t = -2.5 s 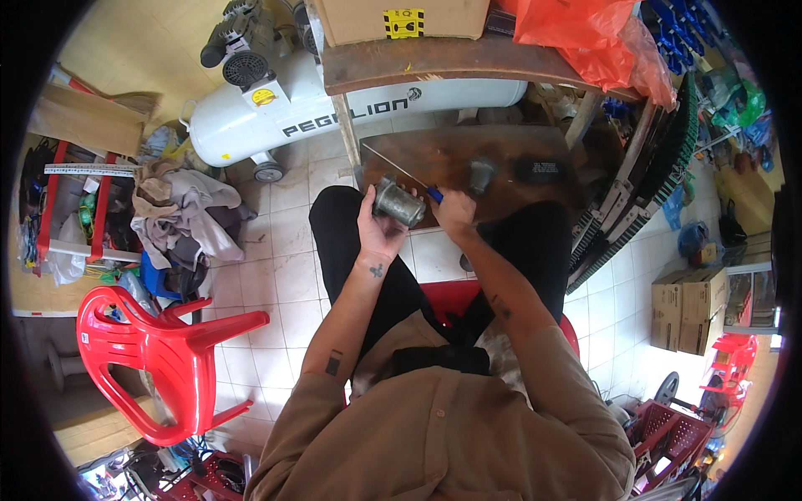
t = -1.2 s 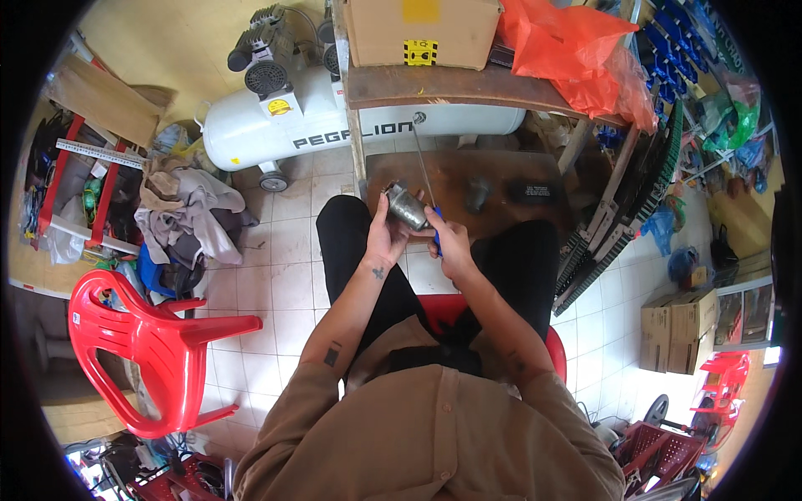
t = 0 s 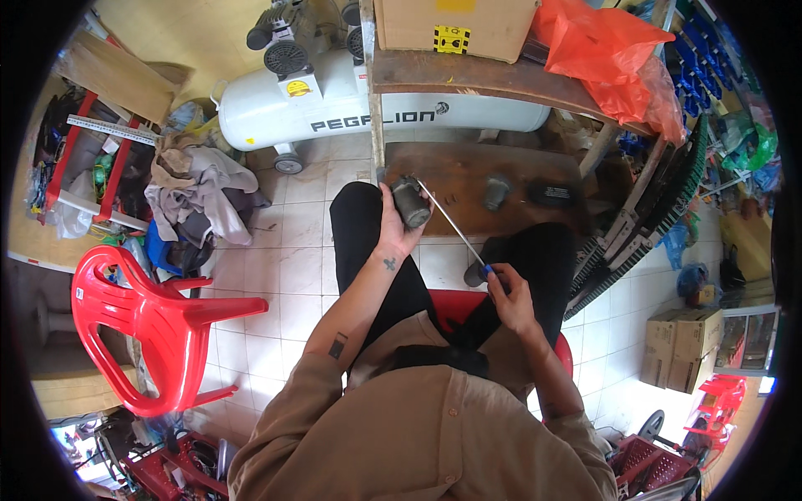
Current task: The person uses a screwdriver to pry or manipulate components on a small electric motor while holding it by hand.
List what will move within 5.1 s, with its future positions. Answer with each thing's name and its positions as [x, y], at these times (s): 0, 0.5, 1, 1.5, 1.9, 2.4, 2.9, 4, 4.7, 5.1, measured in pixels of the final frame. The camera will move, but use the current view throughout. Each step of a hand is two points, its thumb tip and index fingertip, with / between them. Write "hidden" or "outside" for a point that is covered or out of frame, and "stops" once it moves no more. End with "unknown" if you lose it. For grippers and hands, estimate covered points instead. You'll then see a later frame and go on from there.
right hand: [491, 276]/[490, 272] [490, 275]/[490, 269] [490, 275]/[491, 269] [497, 280]/[489, 272] [505, 270]/[488, 285] [491, 279]/[486, 289] [501, 272]/[503, 258] [515, 267]/[515, 250] [516, 264]/[517, 249] [521, 262]/[515, 254]

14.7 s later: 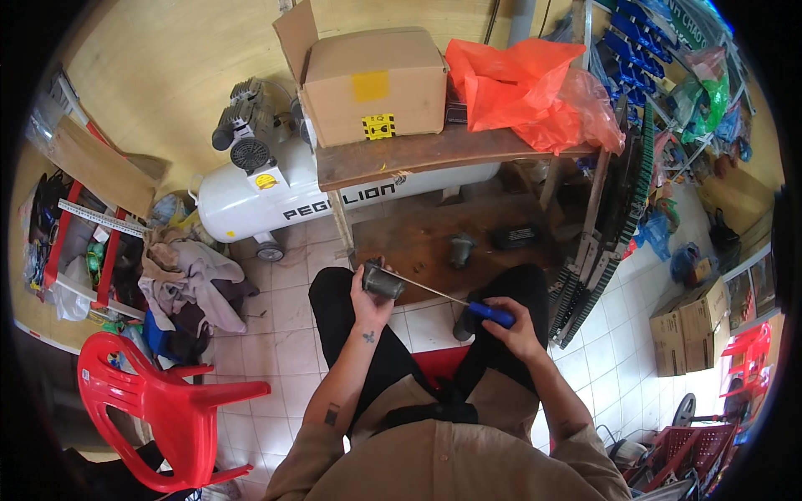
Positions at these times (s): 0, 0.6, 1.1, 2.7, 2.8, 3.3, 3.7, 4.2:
right hand: [486, 317]/[488, 293] [486, 320]/[487, 301] [483, 321]/[482, 305] [489, 314]/[486, 294] [488, 314]/[487, 292] [484, 317]/[478, 306] [479, 322]/[479, 304] [478, 322]/[475, 313]

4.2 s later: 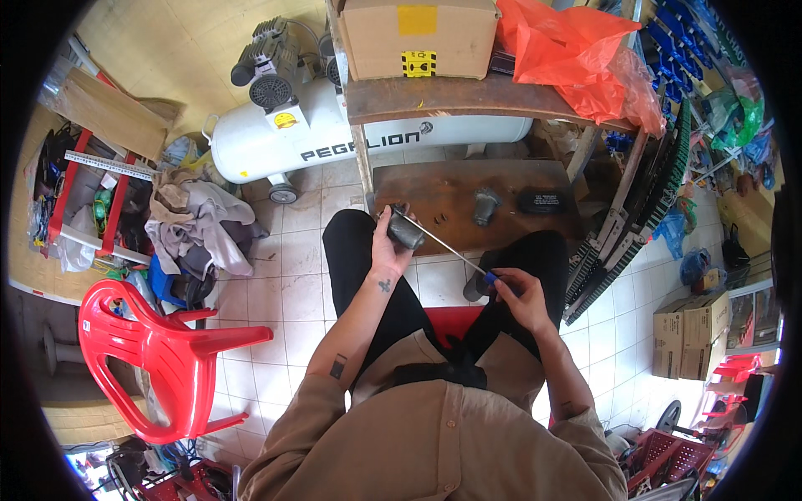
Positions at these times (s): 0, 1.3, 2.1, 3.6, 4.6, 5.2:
small grey cylindrical electric motor: [405, 229] [402, 228] [403, 229] [404, 230] [399, 191] [408, 190]
long blue-handled screwdriver: [459, 254] [485, 234] [471, 219] [410, 204] [498, 200] [485, 209]
left hand: [386, 208]/[400, 205] [396, 213]/[397, 205] [398, 212]/[397, 203] [398, 216]/[398, 207] [405, 201]/[388, 183] [414, 198]/[394, 177]
right hand: [497, 283]/[493, 274] [515, 273]/[512, 259] [472, 255]/[487, 247] [427, 228]/[435, 220] [489, 234]/[490, 245] [494, 234]/[484, 247]

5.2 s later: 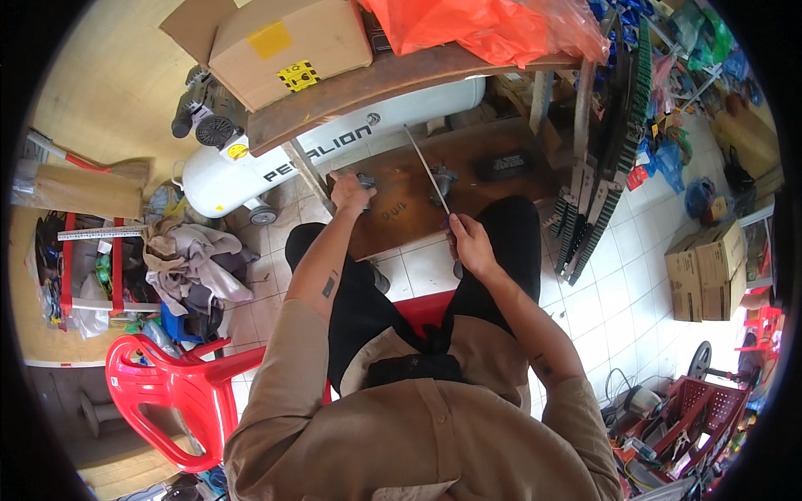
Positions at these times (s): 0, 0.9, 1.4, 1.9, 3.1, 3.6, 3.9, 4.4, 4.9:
small grey cylindrical electric motor: [441, 184] [441, 184] [444, 179] [388, 198] [370, 196] [368, 195] [366, 196] [365, 197] [359, 200]
long blue-handled screwdriver: [437, 190] [465, 179] [464, 180] [432, 184] [427, 227] stops
left hand: [375, 193]/[351, 177] [421, 176]/[408, 164] [456, 191]/[432, 169] [367, 184]/[391, 175] [355, 180]/[369, 175] [354, 180]/[365, 175] [350, 180]/[361, 176] [344, 180]/[364, 176] [340, 179]/[363, 178]
right hand: [451, 214]/[445, 229] [471, 201]/[458, 212] [471, 201]/[456, 213] [447, 214]/[441, 222] [453, 256]/[459, 255] [454, 255]/[461, 253] [454, 254]/[459, 254] [461, 257]/[454, 250] [470, 244]/[455, 251]

